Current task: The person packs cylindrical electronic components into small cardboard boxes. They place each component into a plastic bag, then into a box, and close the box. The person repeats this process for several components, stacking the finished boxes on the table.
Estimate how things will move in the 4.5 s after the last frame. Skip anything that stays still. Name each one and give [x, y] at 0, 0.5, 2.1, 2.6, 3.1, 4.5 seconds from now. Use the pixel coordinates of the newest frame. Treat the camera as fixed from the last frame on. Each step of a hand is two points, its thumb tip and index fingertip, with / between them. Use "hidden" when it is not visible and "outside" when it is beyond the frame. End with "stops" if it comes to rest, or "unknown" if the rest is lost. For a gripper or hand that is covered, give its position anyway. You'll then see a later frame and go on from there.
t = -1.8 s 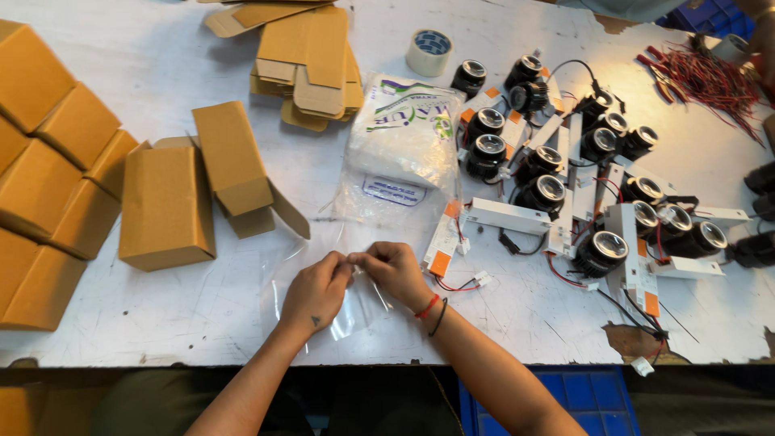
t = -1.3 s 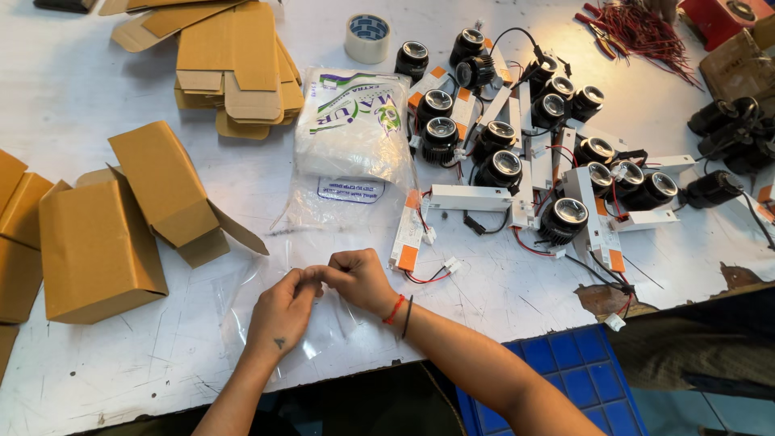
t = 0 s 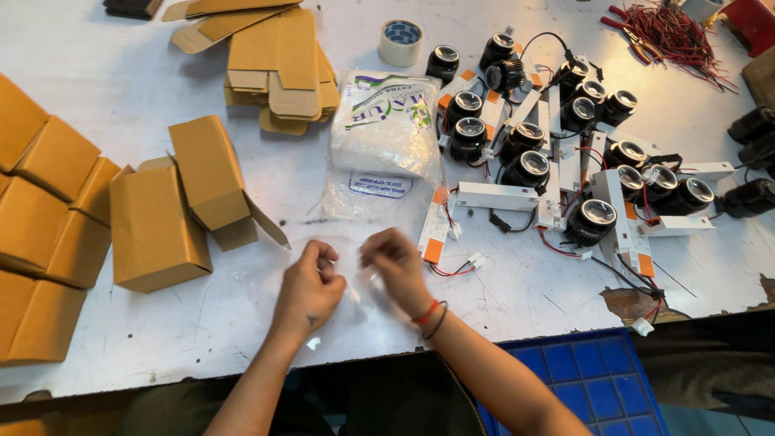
black cylindrical spotlight: [467, 138] [467, 138] outside outside [382, 305] [335, 338]
clear plastic bag: [339, 291] [334, 291] [317, 277] [308, 294] [320, 311] [319, 338]
white and orange LED driver: hidden hidden [475, 145] [529, 275] hidden hidden
left hand: [337, 276]/[330, 259] [336, 292]/[337, 282] [341, 295]/[345, 282] [344, 271]/[347, 259] [349, 285]/[356, 274] [413, 329]/[422, 311]
right hand: [366, 255]/[372, 249] [417, 241]/[421, 229] outside outside/[742, 130] [410, 308]/[360, 279] [364, 351]/[353, 312]

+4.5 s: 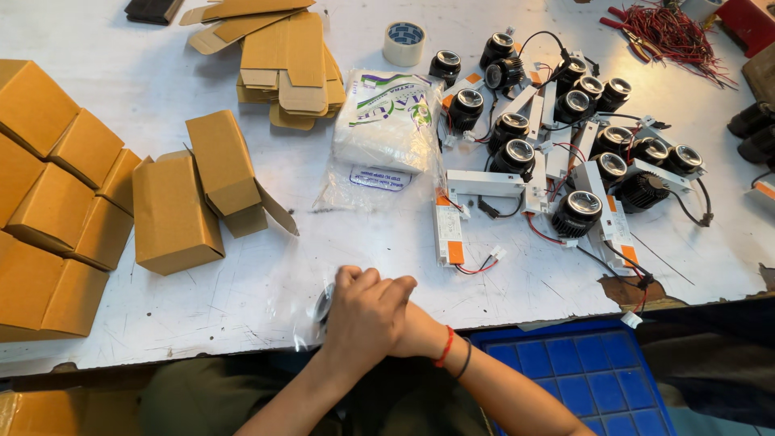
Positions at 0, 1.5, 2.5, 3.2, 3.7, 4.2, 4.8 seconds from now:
black cylindrical spotlight: [332, 308] [387, 280] [484, 325] [774, 338] outside [695, 72] outside
clear plastic bag: [317, 309] [399, 302] [493, 328] [754, 342] outside outside [448, 34]
white and orange LED driver: hidden hidden hidden [540, 422] [482, 399] [272, 318] [271, 188]
small brown cardboard box: [225, 166] [225, 166] [225, 166] [329, 224] [336, 298] stops
left hand: [404, 300]/[413, 283] [422, 319]/[415, 300] [281, 244]/[258, 189] [287, 193]/[268, 148] [408, 352]/[361, 269] [288, 380]/[255, 310] [277, 164]/[244, 101]
right hand: [361, 324]/[351, 288] [458, 410]/[476, 345] [460, 357]/[473, 327] [681, 384]/[667, 294] outside outside [356, 56]/[401, 87]

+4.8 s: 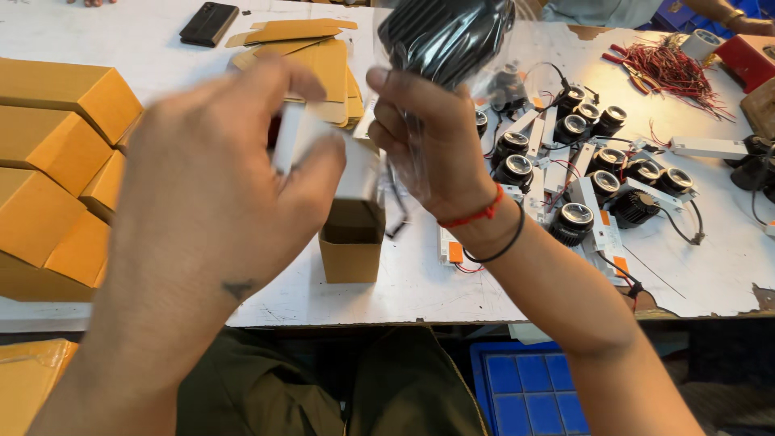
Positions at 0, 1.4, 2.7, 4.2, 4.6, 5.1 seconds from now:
black cylindrical spotlight: [446, 34] [502, 54] [414, 114] [426, 168] [458, 180] [440, 155]
clear plastic bag: [448, 61] [494, 73] [414, 122] [429, 174] [458, 187] [443, 160]
white and orange LED driver: [321, 155] [370, 205] [385, 199] hidden hidden hidden
small brown cardboard box: [351, 240] [351, 240] [374, 233] [388, 232] [400, 229] [408, 222]
left hand: [327, 138]/[310, 97] [352, 133]/[344, 133] [387, 216]/[372, 216] [382, 192]/[381, 191] [398, 197]/[399, 182] [401, 201]/[396, 180]
right hand: [383, 74]/[413, 97] [448, 53]/[461, 91] [414, 128]/[398, 141] [433, 186]/[416, 156] [469, 202]/[441, 169] [448, 165]/[440, 142]

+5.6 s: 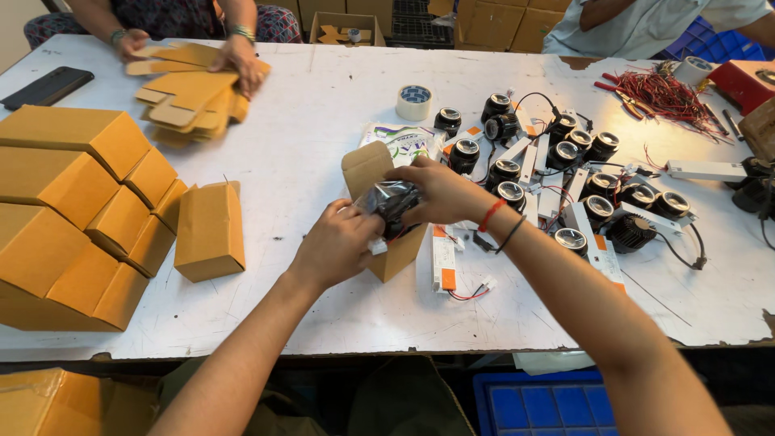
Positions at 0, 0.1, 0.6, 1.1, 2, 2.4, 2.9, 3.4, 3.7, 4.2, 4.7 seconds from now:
black cylindrical spotlight: [391, 206] [390, 208] [407, 232] [398, 224] [381, 248] [378, 249] [374, 251] [370, 252] hidden hidden hidden
clear plastic bag: [390, 203] [388, 205] [407, 235] [398, 224] [385, 246] [380, 248] [375, 250] [370, 252] hidden hidden hidden
small brown cardboard box: [394, 246] [395, 247] [401, 254] [402, 241] [382, 251] [374, 250] [373, 261] [377, 259] [375, 268] [374, 270] [374, 277]
left hand: [370, 249]/[380, 232] [369, 242]/[380, 234] [376, 231]/[374, 231] [416, 267]/[377, 216] [380, 284]/[349, 213] [373, 296]/[343, 228] [375, 286]/[331, 231] [339, 244]/[338, 220] [362, 250]/[363, 234] [359, 289]/[368, 252] [386, 292]/[372, 245]
right hand: [405, 223]/[388, 175] [408, 226]/[386, 182] [413, 245]/[417, 228] [411, 241]/[387, 217] [403, 263]/[380, 240] [366, 280]/[362, 270] [363, 262]/[371, 263] [423, 202]/[398, 203] [395, 246]/[387, 233] [403, 296]/[395, 264] [393, 283]/[384, 267]

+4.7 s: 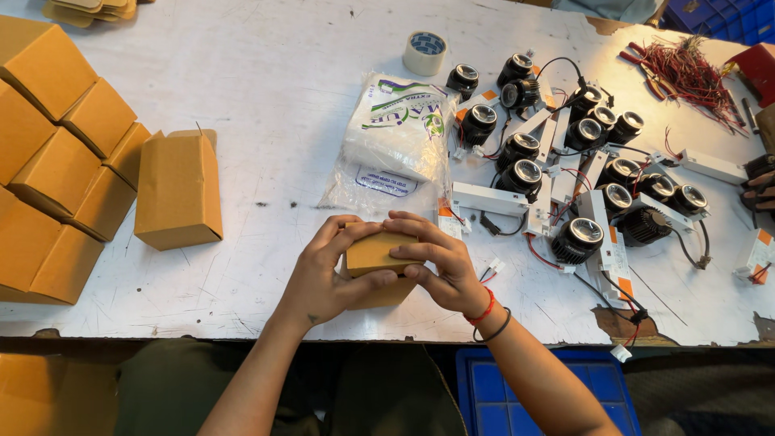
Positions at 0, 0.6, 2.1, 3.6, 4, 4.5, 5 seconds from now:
small brown cardboard box: [380, 264] [389, 261] outside hidden hidden hidden hidden
small brown cardboard box: [177, 190] [177, 190] [177, 190] [228, 215] [201, 215] stops
printed pack of plastic bags: [394, 136] [394, 136] [394, 136] [394, 136] [404, 119] [369, 109] [369, 109]
clear plastic bag: hidden hidden hidden hidden hidden [355, 232] [331, 246]
left hand: [392, 282]/[378, 226] [373, 281]/[376, 237] outside [257, 245]/[201, 204] [373, 297]/[375, 262] [334, 241]/[339, 238] [296, 240]/[276, 209]
right hand: [403, 274]/[393, 255] [398, 290]/[398, 273] [376, 281]/[376, 279] [398, 234]/[394, 216] [411, 154]/[409, 141] [347, 286]/[344, 270] [386, 240]/[380, 223]

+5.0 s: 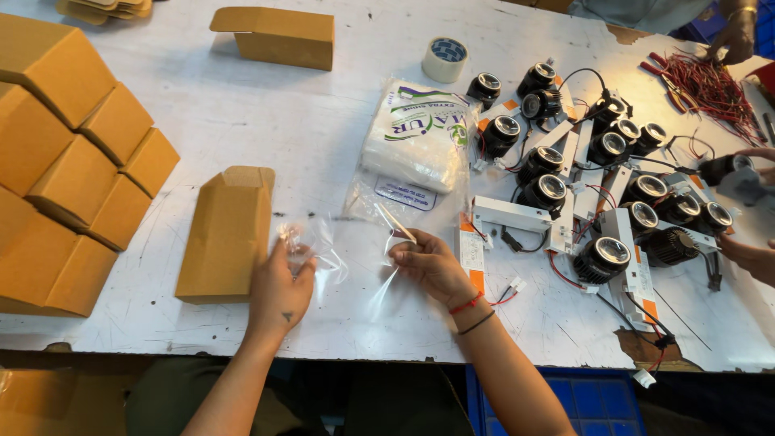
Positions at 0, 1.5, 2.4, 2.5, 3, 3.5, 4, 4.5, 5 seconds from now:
clear plastic bag: [345, 260] [376, 284] [306, 247] [304, 248] [304, 259] [314, 263] [312, 271] [311, 266] [306, 268]
black cylindrical spotlight: [483, 88] [483, 88] [483, 88] [483, 88] [483, 88] [475, 89] [508, 123] [641, 137] [532, 151]
white and orange LED driver: [471, 254] [471, 254] [461, 282] [454, 295] [446, 247] stops
left hand: [311, 255]/[291, 223] [354, 279]/[344, 283] [325, 281]/[335, 269] [324, 280]/[335, 269] [332, 282]/[342, 270] [341, 293]/[351, 270] [342, 287]/[348, 271] [341, 288]/[347, 273] [330, 271]/[342, 258]
right hand: [400, 254]/[393, 236] [407, 275]/[410, 274] [451, 306]/[466, 281] [445, 322]/[458, 293] [480, 185]/[489, 172] [465, 101]/[508, 89] [517, 143]/[544, 130] [690, 120]/[649, 107] [592, 85]/[517, 109]

